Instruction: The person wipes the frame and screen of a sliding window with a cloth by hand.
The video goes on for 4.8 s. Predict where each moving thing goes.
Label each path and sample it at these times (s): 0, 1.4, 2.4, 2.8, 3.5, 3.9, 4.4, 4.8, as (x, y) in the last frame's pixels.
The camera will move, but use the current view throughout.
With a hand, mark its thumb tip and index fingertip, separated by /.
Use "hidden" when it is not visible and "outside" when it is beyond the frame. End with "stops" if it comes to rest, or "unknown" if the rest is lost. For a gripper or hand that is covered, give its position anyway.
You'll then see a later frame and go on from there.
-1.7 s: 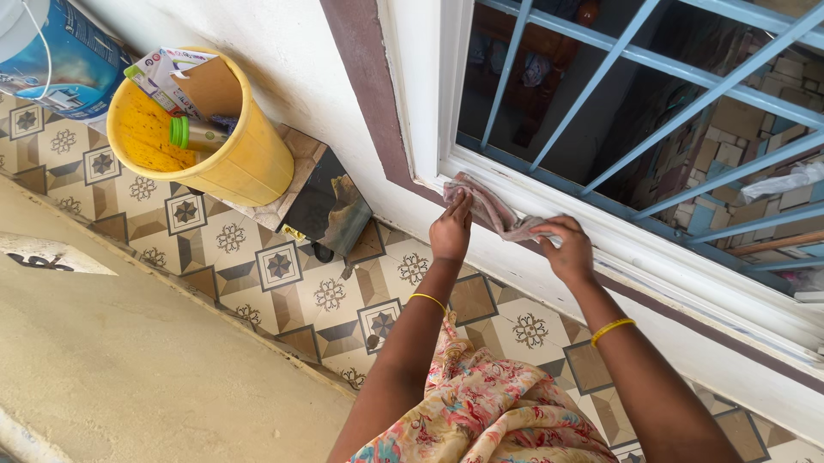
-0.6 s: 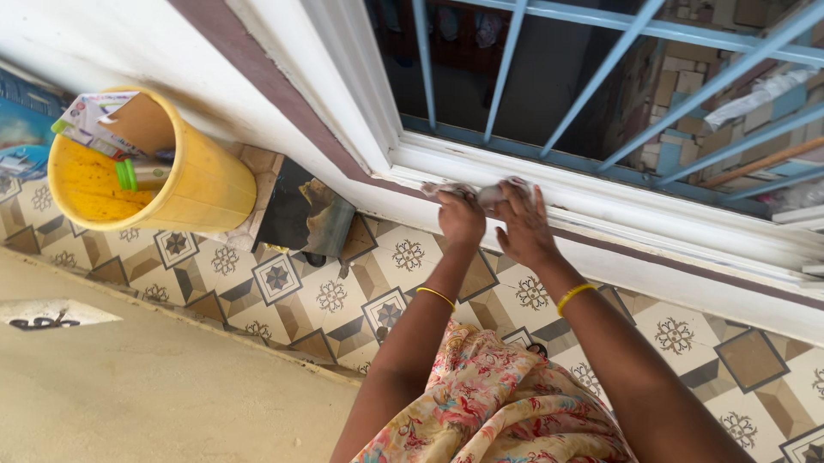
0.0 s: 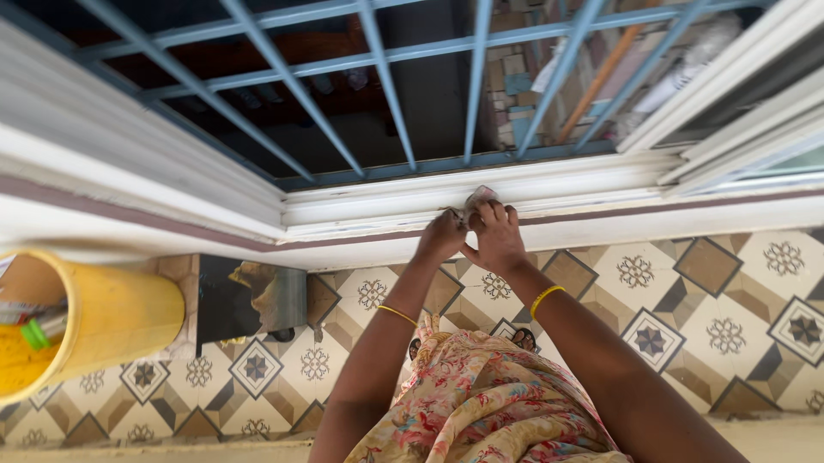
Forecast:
pink striped cleaning cloth: (475, 205) (606, 159) (549, 171) (547, 153) (477, 164) (472, 180) (307, 189) (305, 186)
left hand: (464, 223)/(455, 219) (511, 226)/(511, 184) (458, 180)/(441, 172) (461, 166)/(448, 165) (455, 165)/(444, 159) (479, 189)/(470, 167) (341, 196)/(331, 186) (338, 194)/(321, 186)
right hand: (465, 246)/(476, 217) (600, 161)/(616, 145) (555, 179)/(549, 160) (519, 163)/(532, 166) (454, 180)/(453, 171) (484, 175)/(486, 160) (490, 171)/(495, 169) (496, 168)/(500, 166)

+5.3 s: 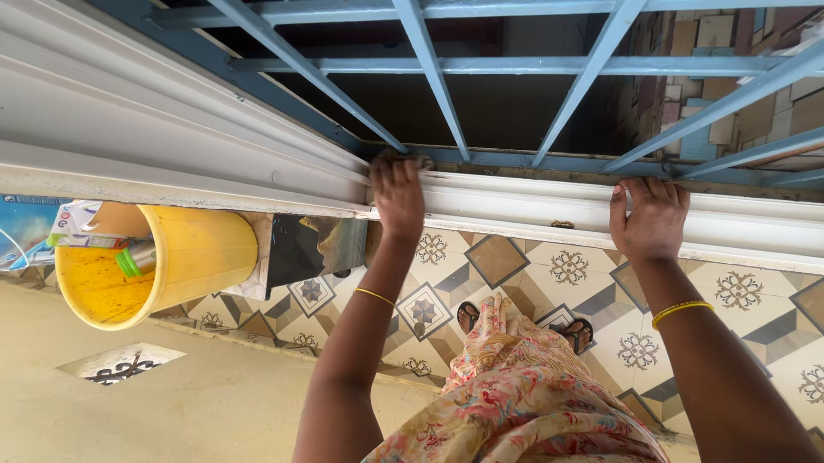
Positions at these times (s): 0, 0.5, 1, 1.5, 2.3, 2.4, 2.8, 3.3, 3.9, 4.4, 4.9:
pink striped cleaning cloth: (399, 163) (407, 170) (415, 176) (396, 187) (504, 187) (553, 193) (532, 181) (531, 176) (589, 195) (714, 198) (650, 200)
left hand: (407, 163)/(401, 163) (405, 151)/(395, 138) (449, 166)/(451, 160) (447, 162)/(438, 160) (542, 206)/(541, 195) (597, 215)/(596, 209) (551, 199)/(553, 182) (538, 199)/(543, 163) (533, 198)/(539, 163) (528, 193)/(528, 169) (524, 190)/(525, 172)
right hand: (620, 190)/(623, 187) (623, 190)/(625, 184) (618, 190)/(621, 183) (616, 192)/(617, 184) (622, 190)/(627, 181) (622, 191)/(629, 181) (579, 207)/(584, 187) (539, 206)/(538, 171) (587, 194)/(603, 186) (732, 209)/(730, 191) (653, 221)/(650, 195)

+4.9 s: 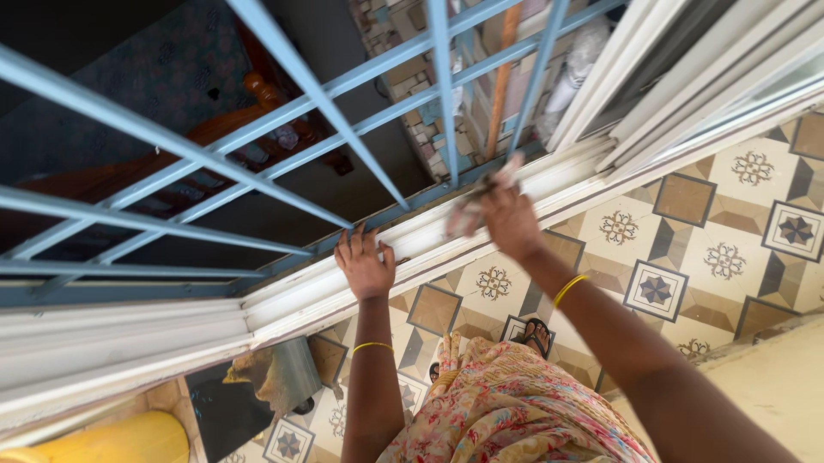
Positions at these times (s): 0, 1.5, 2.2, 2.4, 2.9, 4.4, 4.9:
pink striped cleaning cloth: (479, 202) (638, 117) (602, 119) (579, 146) (488, 209) (462, 198) (368, 299)
white-framed sliding mesh screen: (654, 62) outside outside outside outside outside (452, 24)
left hand: (381, 245)/(375, 230) outside outside outside (351, 48)/outside (375, 421)/(243, 342) (224, 162)/outside
right hand: (491, 216)/(475, 199) (649, 54)/outside (621, 71)/outside (590, 93)/(618, 9) (478, 180)/(444, 118) (472, 167)/(456, 108) (344, 263)/(286, 220)

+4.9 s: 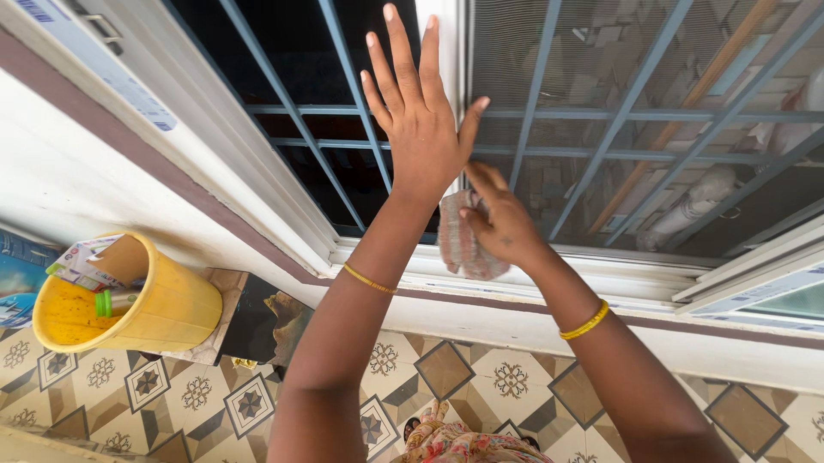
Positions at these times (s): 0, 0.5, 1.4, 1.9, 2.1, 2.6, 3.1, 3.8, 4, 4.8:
pink striped cleaning cloth: (466, 238) (501, 252) (473, 258) (346, 175) (375, 231) (331, 99) (454, 242) (531, 225) (573, 216) (452, 148)
white-framed sliding mesh screen: (624, 116) (569, 109) (489, 113) (479, 135) stops
left hand: (491, 93)/(429, 29) (398, 73)/(334, 26) (257, 127)/(250, 115) (298, 150)/(275, 124) (283, 154)/(280, 125) (288, 155)/(286, 129) (292, 153)/(297, 142) (290, 142)/(286, 145) (290, 141)/(283, 145) (291, 149)/(279, 121)
right hand: (468, 207)/(464, 156) (496, 234)/(492, 206) (474, 229)/(483, 216) (366, 183)/(332, 160) (385, 231)/(362, 218) (353, 115)/(325, 83) (457, 259)/(455, 239) (534, 235)/(541, 208) (567, 210)/(602, 208) (427, 176)/(424, 163)

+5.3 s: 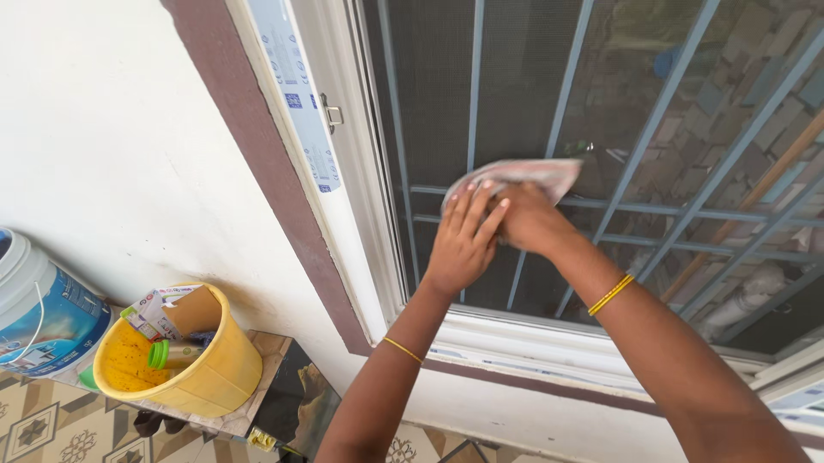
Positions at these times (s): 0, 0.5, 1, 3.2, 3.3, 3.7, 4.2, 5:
pink striped cleaning cloth: (511, 183) (483, 238) (440, 127) outside outside outside (555, 25) (662, 77)
left hand: (497, 232)/(503, 199) (480, 229)/(490, 214) (451, 150)/(454, 116) unknown
right hand: (494, 225)/(491, 199) (559, 150)/(551, 137) (569, 175)/(561, 145) (691, 24)/outside (692, 25)/outside (680, 23)/outside (572, 56)/outside (657, 105)/(648, 69)

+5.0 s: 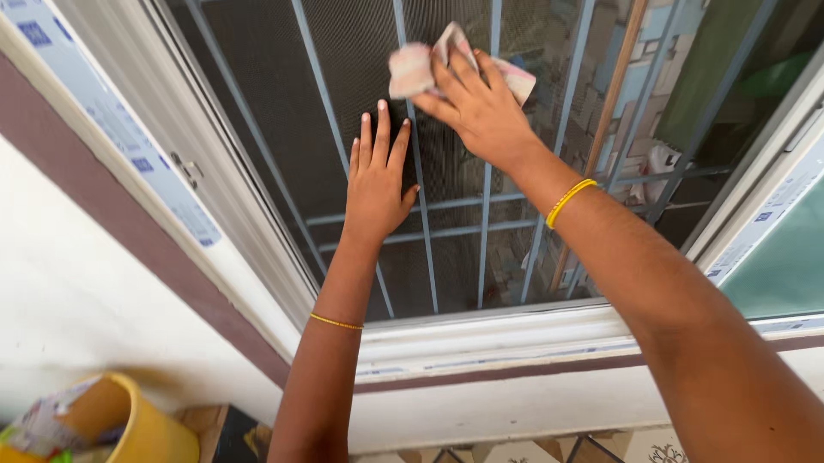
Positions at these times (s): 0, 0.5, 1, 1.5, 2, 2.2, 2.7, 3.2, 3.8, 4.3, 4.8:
pink striped cleaning cloth: (453, 71) outside (559, 112) (630, 180) (476, 196) (614, 205) (510, 244) (523, 304) (544, 205) (467, 232) (434, 238)
left hand: (418, 190)/(406, 119) (438, 208)/(429, 136) (424, 208)/(429, 138) (415, 187)/(438, 137) (409, 176)/(441, 134) (403, 179)/(441, 135) (400, 175)/(441, 136) (402, 180)/(445, 140) (408, 188)/(445, 143) (467, 236)/(472, 210) (439, 252)/(444, 232)
right hand: (461, 94)/(438, 67) (635, 17)/outside (566, 140)/(570, 127) (606, 203)/(640, 171) (486, 220)/(490, 202) (570, 194)/(601, 182) (509, 248)/(520, 237) (536, 293)/(545, 288) (526, 224)/(547, 202) (489, 228)/(477, 215) (456, 161)/(464, 106)

